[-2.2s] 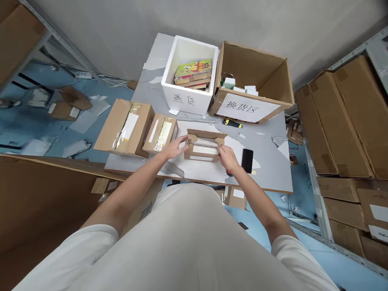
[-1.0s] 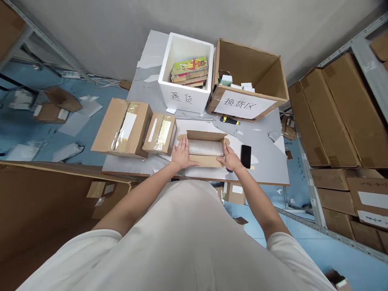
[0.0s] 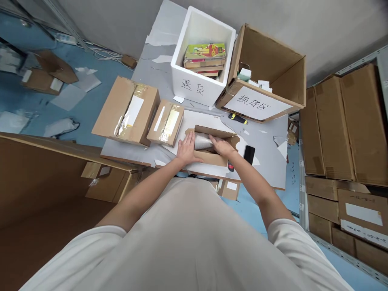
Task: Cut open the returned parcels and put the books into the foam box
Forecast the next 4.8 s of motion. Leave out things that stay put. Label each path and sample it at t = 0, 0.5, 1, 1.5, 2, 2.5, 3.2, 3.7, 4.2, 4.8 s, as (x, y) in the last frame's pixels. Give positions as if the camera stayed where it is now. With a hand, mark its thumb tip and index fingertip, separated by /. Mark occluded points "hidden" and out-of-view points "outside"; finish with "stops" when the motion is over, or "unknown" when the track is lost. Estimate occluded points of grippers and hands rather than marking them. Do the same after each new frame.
small open cardboard box: (211, 145) (210, 148) (239, 147) stops
white foam wrapping sheet: (203, 142) (214, 135) (248, 140) (213, 140) (218, 131) (227, 126) (197, 103) (187, 103) stops
tan paperback book: hidden hidden (251, 135) (218, 140) (219, 131) (231, 129) (241, 130) (234, 126) (222, 146) (213, 136)
left hand: (203, 161)/(195, 133) (204, 157)/(194, 131) (216, 153)/(212, 133) (202, 138)/(200, 130) (199, 122)/(200, 121) (217, 119)/(214, 124) (176, 102)/(180, 94) (217, 148)/(216, 137) (200, 158)/(203, 150) (178, 139)/(199, 146)
right hand: (215, 147)/(210, 138) (226, 144)/(225, 137) (258, 152)/(262, 145) (241, 164)/(239, 152) (231, 163)/(228, 142) (236, 149)/(238, 138) (245, 148)/(247, 141) (242, 148)/(241, 137) (261, 128)/(250, 119) (244, 123)/(238, 123)

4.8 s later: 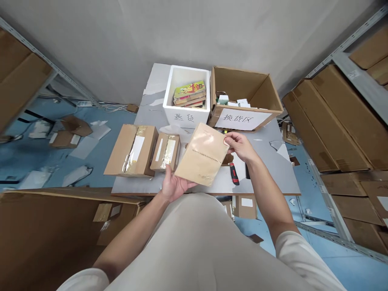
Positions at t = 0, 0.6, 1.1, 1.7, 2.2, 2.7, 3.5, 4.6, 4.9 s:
small open cardboard box: (228, 159) (228, 159) (228, 159) (228, 159) (228, 159) (228, 159) (228, 159) (208, 156) (205, 155)
tan paperback book: (202, 154) (207, 154) (210, 157) (205, 162) (205, 155) (202, 151) hidden (187, 89) (187, 89)
left hand: (173, 163)/(194, 165) (187, 171)/(188, 172) (185, 170)/(186, 165) (191, 176)/(201, 175) (188, 176)/(190, 179) (186, 162)/(188, 166) (184, 175)/(182, 176) (196, 175)/(190, 167) (195, 173)/(187, 168)
right hand: (224, 138)/(222, 138) (231, 131)/(225, 132) (238, 134)/(226, 132) (222, 142)/(221, 140) (224, 133)/(223, 138) (216, 128)/(216, 128) unknown

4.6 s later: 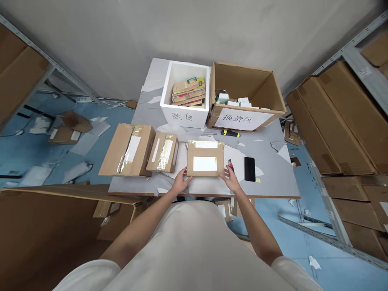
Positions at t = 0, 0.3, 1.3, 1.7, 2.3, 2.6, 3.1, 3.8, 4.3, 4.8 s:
small open cardboard box: (205, 159) (203, 159) (203, 161) (206, 168) (253, 236) (265, 288) hidden hidden hidden hidden
white foam wrapping sheet: (185, 133) (185, 133) (224, 157) (233, 169) (261, 223) (280, 261) (279, 242) hidden hidden hidden
small taped cardboard parcel: (162, 153) (162, 153) (162, 153) (162, 153) (162, 153) (162, 153) (162, 153) (167, 155) (197, 161) (205, 164)
left hand: (193, 177)/(188, 168) (192, 175)/(185, 169) (191, 170)/(189, 167) (196, 175)/(193, 167) (235, 231)/(239, 214) (222, 201)/(223, 188) (162, 175)/(159, 173) (161, 169)/(155, 165) (185, 167)/(179, 155) (193, 178)/(188, 162)
right hand: (222, 174)/(227, 164) (201, 150)/(200, 144) (220, 179)/(223, 173) (220, 190)/(222, 186) unknown

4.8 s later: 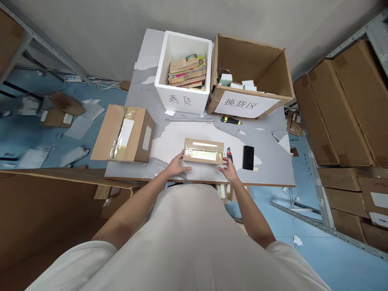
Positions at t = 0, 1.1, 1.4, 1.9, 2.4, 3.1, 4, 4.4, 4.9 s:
small taped cardboard parcel: (203, 151) (201, 158) (202, 157) (201, 160) (201, 159) (199, 158) (200, 155) (200, 150) (201, 150)
left hand: (190, 165)/(185, 149) (180, 166)/(182, 159) (186, 172)/(186, 161) (184, 157)/(184, 158) (182, 167)/(182, 160) (181, 159)/(182, 155) (184, 161)/(182, 155) (184, 158)/(181, 151) (191, 164)/(196, 157)
right hand: (217, 167)/(222, 159) (221, 167)/(220, 161) (215, 173)/(216, 164) (219, 157)/(217, 162) (217, 172)/(217, 162) (219, 159)/(218, 158) (218, 159)/(218, 156) (225, 161)/(228, 156) unknown

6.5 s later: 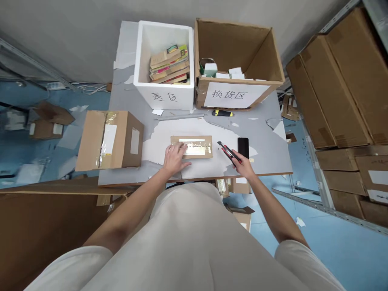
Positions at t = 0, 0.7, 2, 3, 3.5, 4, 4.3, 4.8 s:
red and black utility knife: hidden (224, 156) (209, 129) (217, 155) (218, 132) (217, 150) (218, 150) (221, 153)
left hand: (190, 163)/(188, 146) (192, 162)/(189, 138) (183, 164)/(181, 163) (175, 131)/(178, 134) (169, 151)/(167, 146) (188, 159)/(184, 131) stops

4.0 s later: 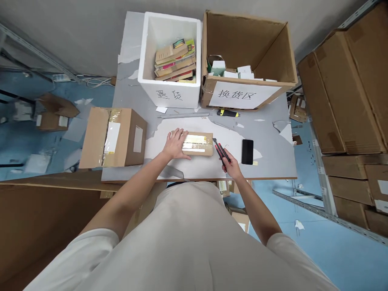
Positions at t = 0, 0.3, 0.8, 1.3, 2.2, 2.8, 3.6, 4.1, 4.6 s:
small taped cardboard parcel: (194, 144) (194, 144) (194, 144) (194, 145) (193, 149) (193, 155) (193, 149) stops
red and black utility knife: (221, 153) (222, 152) (224, 156) (226, 168) (223, 143) (220, 151) (218, 147) (188, 149) (190, 148)
left hand: (191, 160)/(188, 132) (191, 159)/(188, 132) (191, 158)/(188, 133) (191, 157)/(188, 133) (175, 152)/(175, 148) (173, 156)/(175, 153) (178, 156)/(173, 147) (181, 162)/(184, 156) (180, 160)/(183, 155)
right hand: (223, 158)/(225, 148) (223, 157)/(225, 147) (227, 160)/(225, 151) (228, 172)/(226, 163) (219, 150)/(220, 148) (218, 156)/(219, 154) (217, 154)/(218, 151) (196, 154)/(188, 146) (199, 151)/(188, 145)

